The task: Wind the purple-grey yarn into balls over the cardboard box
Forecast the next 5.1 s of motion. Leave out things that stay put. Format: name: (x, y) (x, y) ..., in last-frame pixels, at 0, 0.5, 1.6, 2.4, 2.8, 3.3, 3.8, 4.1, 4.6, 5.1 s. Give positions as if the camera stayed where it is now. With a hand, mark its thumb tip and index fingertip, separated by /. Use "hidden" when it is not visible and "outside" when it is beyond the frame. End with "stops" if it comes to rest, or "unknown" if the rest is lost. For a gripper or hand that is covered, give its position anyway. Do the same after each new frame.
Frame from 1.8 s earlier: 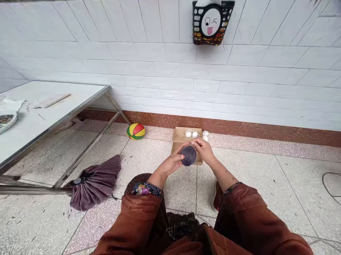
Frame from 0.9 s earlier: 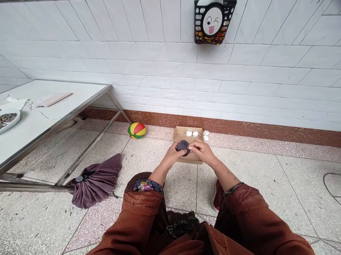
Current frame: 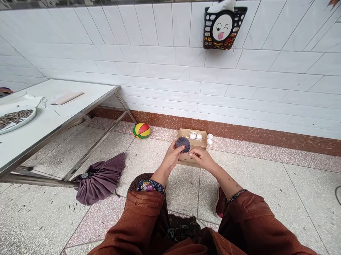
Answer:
large purple-grey yarn ball: (183, 145) (192, 156) (190, 155) (185, 139) (194, 143) (196, 139) (188, 136) (197, 143) (193, 138) (190, 135)
left hand: (184, 146)/(182, 138) (194, 160)/(195, 144) (191, 158)/(193, 145) (189, 140)/(187, 135) (194, 145)/(196, 137) (193, 140)/(198, 132) (192, 137)/(187, 131) (198, 145)/(199, 137) (193, 140)/(194, 132) (192, 136)/(189, 131)
right hand: (190, 154)/(189, 157) (196, 143)/(197, 147) (194, 146)/(193, 149) (187, 147)/(187, 150) (197, 134)/(196, 137) (201, 136)/(200, 140) (192, 146)/(191, 148) (200, 136)/(199, 139) (201, 139)/(199, 142) (194, 145)/(193, 148)

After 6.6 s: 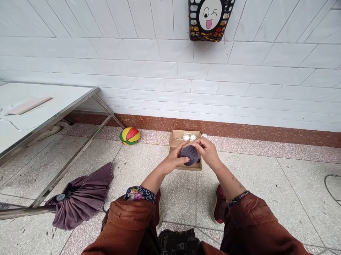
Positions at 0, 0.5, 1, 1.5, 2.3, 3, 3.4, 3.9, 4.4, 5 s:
large purple-grey yarn ball: (189, 155) (184, 145) (182, 146) (192, 155) (180, 145) (192, 155) (185, 148) (181, 144) (191, 158) (178, 143)
left hand: (190, 160)/(192, 142) (183, 149)/(185, 137) (186, 148)/(182, 141) (188, 155)/(193, 143) (182, 144)/(180, 140) (190, 152)/(193, 145) (181, 148)/(186, 141) (182, 146)/(180, 139) (187, 156)/(192, 149) (174, 142)/(178, 139)
right hand: (193, 143)/(194, 146) (192, 146)/(190, 149) (188, 153)/(187, 155) (194, 142)/(194, 145) (187, 154)/(187, 156) (194, 143)/(194, 146) (193, 145)/(191, 148) (186, 156)/(185, 158) (193, 145)/(193, 148) (188, 152)/(186, 153)

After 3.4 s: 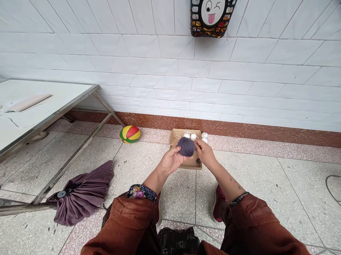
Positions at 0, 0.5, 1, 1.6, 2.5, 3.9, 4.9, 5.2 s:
large purple-grey yarn ball: (186, 147) (181, 143) (191, 157) (178, 141) (187, 148) hidden (185, 151) (189, 156)
left hand: (181, 147)/(186, 140) (182, 145)/(180, 137) (188, 155)/(193, 147) (174, 141)/(178, 138) (183, 149)/(187, 141) unknown
right hand: (194, 144)/(192, 147) (186, 155)/(186, 157) (194, 144)/(193, 147) (189, 151)/(187, 152) (193, 145)/(191, 148) (186, 154)/(186, 156) (191, 150)/(190, 153) (193, 144)/(193, 147)

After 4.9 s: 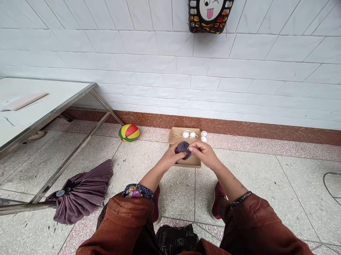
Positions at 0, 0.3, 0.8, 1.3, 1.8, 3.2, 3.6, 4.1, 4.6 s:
large purple-grey yarn ball: (183, 150) (188, 155) (179, 142) (184, 149) (179, 142) (178, 142) (188, 154) (183, 145) (178, 143)
left hand: (187, 153)/(188, 143) (185, 156)/(190, 142) (176, 144)/(178, 134) (186, 151)/(184, 140) (176, 145)/(182, 137) (180, 143)/(178, 137) (190, 156)/(192, 144) (180, 147)/(184, 137) (183, 146)/(179, 137)
right hand: (189, 149)/(189, 151) (191, 143)/(192, 146) (186, 150)/(185, 153) (191, 145)/(190, 148) (188, 146)/(187, 148) (186, 152)/(184, 154) (193, 142)/(193, 145) (191, 146)/(189, 149) (185, 154)/(184, 157)

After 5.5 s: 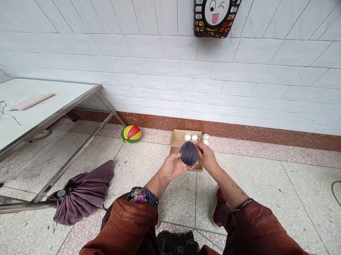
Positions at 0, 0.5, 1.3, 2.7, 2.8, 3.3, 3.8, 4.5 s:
large purple-grey yarn ball: (189, 153) (179, 145) (198, 158) (188, 150) (186, 147) (189, 155) (190, 149) (196, 162)
left hand: (183, 153)/(194, 150) (180, 148)/(179, 141) (196, 165)/(198, 146) (186, 152)/(189, 142) (184, 149)/(186, 142) (192, 162)/(188, 142) (191, 154)/(189, 140) (196, 169)/(198, 146)
right hand: (195, 148)/(193, 150) (188, 157)/(187, 159) (199, 146)/(199, 149) (196, 150)/(194, 152) (194, 152)/(192, 154) (194, 151)/(193, 154) (196, 152)/(194, 154) (197, 147)/(196, 150)

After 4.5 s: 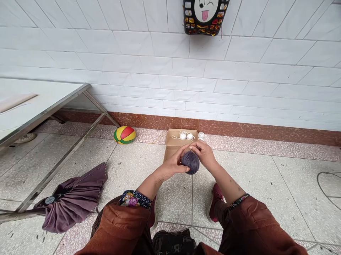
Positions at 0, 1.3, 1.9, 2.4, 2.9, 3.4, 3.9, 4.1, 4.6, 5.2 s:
large purple-grey yarn ball: (190, 162) (182, 153) (182, 153) (185, 153) (178, 149) (190, 159) (177, 148) (182, 154) (190, 160) (182, 150)
left hand: (190, 168)/(192, 146) (180, 155)/(184, 144) (186, 160)/(182, 143) (185, 159)/(188, 145) (183, 153)/(179, 143) (190, 165)/(191, 146) (180, 149)/(177, 140) (186, 159)/(184, 146) (192, 162)/(194, 150) (182, 153)/(182, 142)
right hand: (191, 147)/(190, 149) (189, 151)/(186, 152) (187, 153)/(187, 156) (191, 148)/(189, 150) (184, 160)/(182, 161) (192, 146)/(192, 149) (183, 160)/(182, 163) (187, 153)/(186, 155) (192, 146)/(192, 149) (190, 153)/(187, 153)

